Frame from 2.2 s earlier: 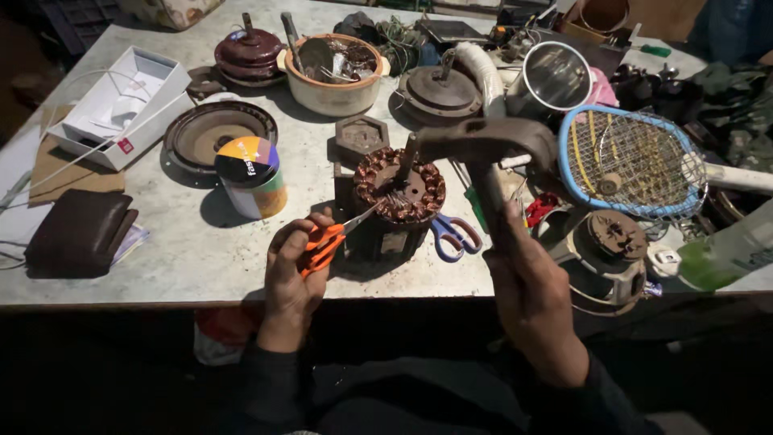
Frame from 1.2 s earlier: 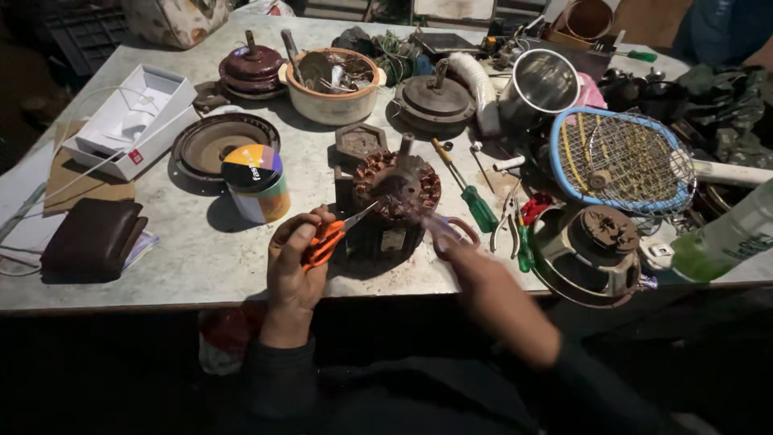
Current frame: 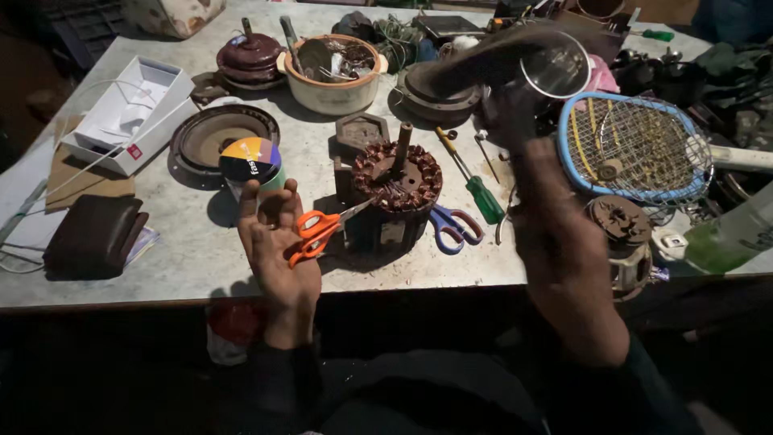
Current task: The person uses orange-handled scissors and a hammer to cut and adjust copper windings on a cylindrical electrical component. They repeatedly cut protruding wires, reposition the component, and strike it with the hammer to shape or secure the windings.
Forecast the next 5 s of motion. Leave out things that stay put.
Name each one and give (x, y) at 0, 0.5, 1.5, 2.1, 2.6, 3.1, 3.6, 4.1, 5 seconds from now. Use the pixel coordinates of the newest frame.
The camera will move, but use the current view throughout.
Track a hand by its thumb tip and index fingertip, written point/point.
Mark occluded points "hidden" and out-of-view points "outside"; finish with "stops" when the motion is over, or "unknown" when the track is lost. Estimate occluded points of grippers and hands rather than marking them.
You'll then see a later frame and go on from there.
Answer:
orange-handled scissors: (326, 226) (332, 229) (319, 242) (326, 260) (302, 278) (319, 294) (339, 305) (380, 316) (321, 290)
claw hammer: (519, 115) (470, 174) (446, 187) (444, 189) (439, 185) (473, 189) (471, 232) stops
left hand: (256, 230)/(254, 187) (324, 237)/(322, 213) (304, 255)/(305, 237) (283, 260)/(324, 244) (295, 282)/(292, 251) (312, 302)/(317, 284) (341, 316)/(337, 301) (371, 330)/(370, 310) (305, 309)/(302, 291)
right hand: (514, 223)/(525, 166) (480, 237)/(483, 184) (457, 243)/(458, 196) (454, 243)/(457, 195) (453, 241)/(453, 191) (485, 242)/(482, 199) (434, 291)/(436, 258) (393, 340)/(390, 325) (433, 280)/(434, 255)

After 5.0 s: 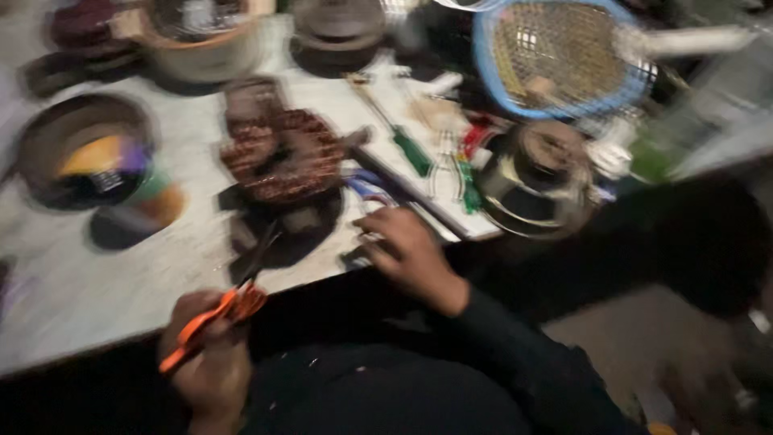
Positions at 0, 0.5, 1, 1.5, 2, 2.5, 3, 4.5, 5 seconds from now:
orange-handled scissors: (236, 297) (211, 264) (212, 242) (240, 240) (229, 238) (219, 243) (203, 224) (246, 231) (212, 225)
left hand: (217, 325)/(214, 303) (201, 281)/(200, 255) (212, 254)/(209, 234) (264, 267)/(256, 254) (246, 264)/(241, 261) (241, 264)/(222, 246) (216, 225)/(206, 216) (230, 202)/(248, 199) (214, 243)/(203, 195)
right hand: (367, 249)/(361, 223) (376, 225)/(366, 205) (376, 229)/(364, 205) (375, 228)/(363, 206) (375, 231)/(364, 207) (378, 209)/(364, 190) (276, 119)/(269, 103) (280, 122)/(279, 123) (278, 122)/(276, 118)

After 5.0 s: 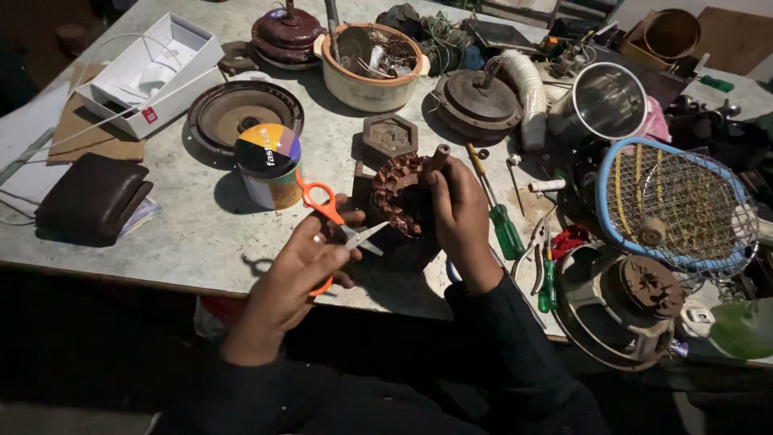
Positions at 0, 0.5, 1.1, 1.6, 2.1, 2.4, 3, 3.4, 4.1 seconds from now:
orange-handled scissors: (343, 236) (338, 240) (348, 250) (346, 253) (317, 257) (331, 245) (348, 260) (357, 260) (369, 259)
left hand: (343, 254)/(343, 205) (323, 215)/(337, 215) (327, 239)/(338, 234) (336, 250)/(331, 236) (308, 254)/(310, 245) (320, 240)/(321, 227) (353, 265)/(346, 255) (367, 267)/(358, 262) (364, 265)/(368, 268)

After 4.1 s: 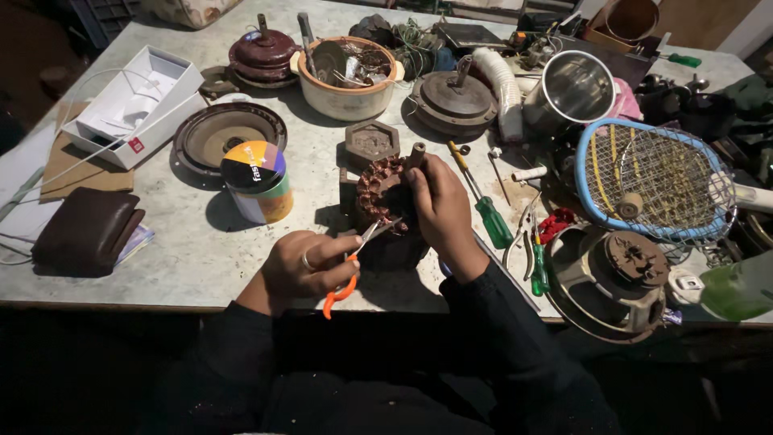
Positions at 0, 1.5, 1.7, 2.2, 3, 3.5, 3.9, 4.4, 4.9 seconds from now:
orange-handled scissors: (354, 255) (345, 248) (348, 248) (339, 243) (339, 235) (338, 235) (336, 239) stops
claw hammer: (501, 269) (501, 269) (501, 269) (501, 269) (508, 212) (483, 208) (448, 240) (442, 237) (448, 229)
left hand: (350, 262)/(352, 263) (338, 258)/(331, 246) (332, 284)/(345, 254) (298, 263)/(331, 242) (291, 245)/(325, 234) (294, 242)/(330, 238) (290, 232)/(328, 247) (307, 261)/(328, 238) (319, 263)/(314, 252)
right hand: (414, 172)/(415, 165) (417, 170)/(416, 157) (416, 170)/(415, 157) (472, 212)/(485, 196) (509, 262)/(523, 221) (505, 301)/(501, 229) (480, 303)/(465, 245) (475, 298)/(459, 243) (483, 291)/(473, 241)

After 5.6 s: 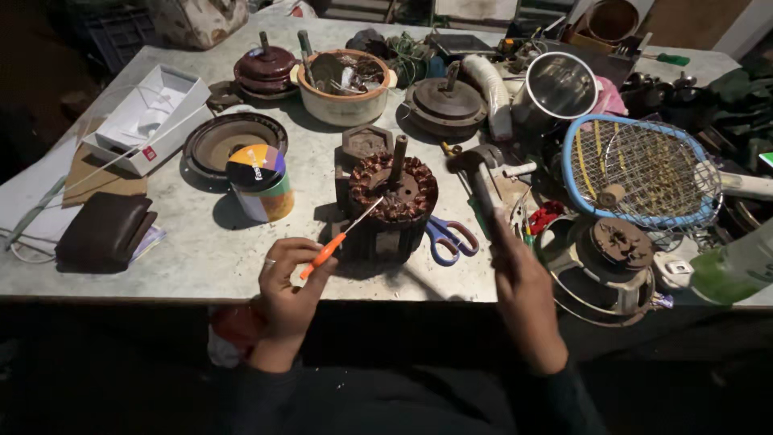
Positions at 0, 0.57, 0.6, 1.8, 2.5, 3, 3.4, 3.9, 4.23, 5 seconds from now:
orange-handled scissors: (336, 242) (336, 252) (331, 258) (298, 222) stops
claw hammer: (489, 197) (469, 225) stops
copper-wound stator with shaft: (393, 188) (393, 188) (393, 188) (393, 188) (383, 182) (395, 126) (390, 120) (357, 123) (355, 126) (371, 168)
left hand: (333, 261)/(321, 259) (305, 270)/(311, 261) (303, 272)/(308, 261) (372, 145)/(366, 148) (359, 152)/(360, 176) (352, 152)/(360, 110) (378, 168)/(372, 133) (359, 154)/(354, 141) (346, 148)/(342, 135) (383, 171)/(374, 162)
right hand: (501, 266)/(503, 209) (487, 265)/(478, 233) (486, 265)/(478, 235) (453, 267)/(450, 240) (395, 181)/(407, 158) (457, 121)/(457, 109) (449, 117)/(442, 116) (425, 121)/(412, 118) (410, 148)/(406, 141) (481, 217)/(490, 202)

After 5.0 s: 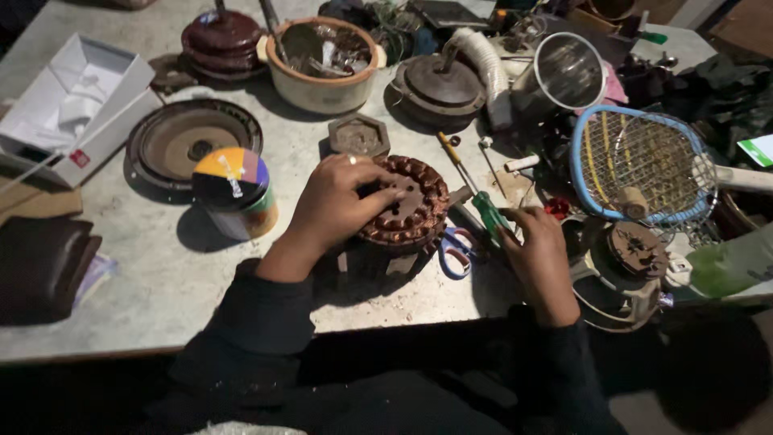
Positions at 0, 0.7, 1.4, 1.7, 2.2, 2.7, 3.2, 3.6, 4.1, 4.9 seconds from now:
long green-handled screwdriver: (475, 191) (492, 181) (600, 180) (553, 202) (516, 222) (514, 224) (509, 230) (546, 249) (558, 294) (579, 254)
left hand: (401, 192)/(388, 180) (396, 205)/(396, 147) (387, 240)/(398, 221) (386, 247)/(392, 240) (394, 251)/(399, 234) (376, 237)/(375, 224) (372, 255)/(388, 151) (388, 255)/(386, 158) (383, 256)/(386, 151) (403, 245)/(390, 142)
right hand: (498, 227)/(507, 210) (514, 211)/(517, 184) (566, 290)/(595, 237) (546, 307)/(552, 267) (512, 302)/(520, 267) (509, 299)/(520, 265) (515, 300)/(522, 272) (573, 335)/(576, 297) (637, 390)/(614, 332) (609, 343)/(609, 310)

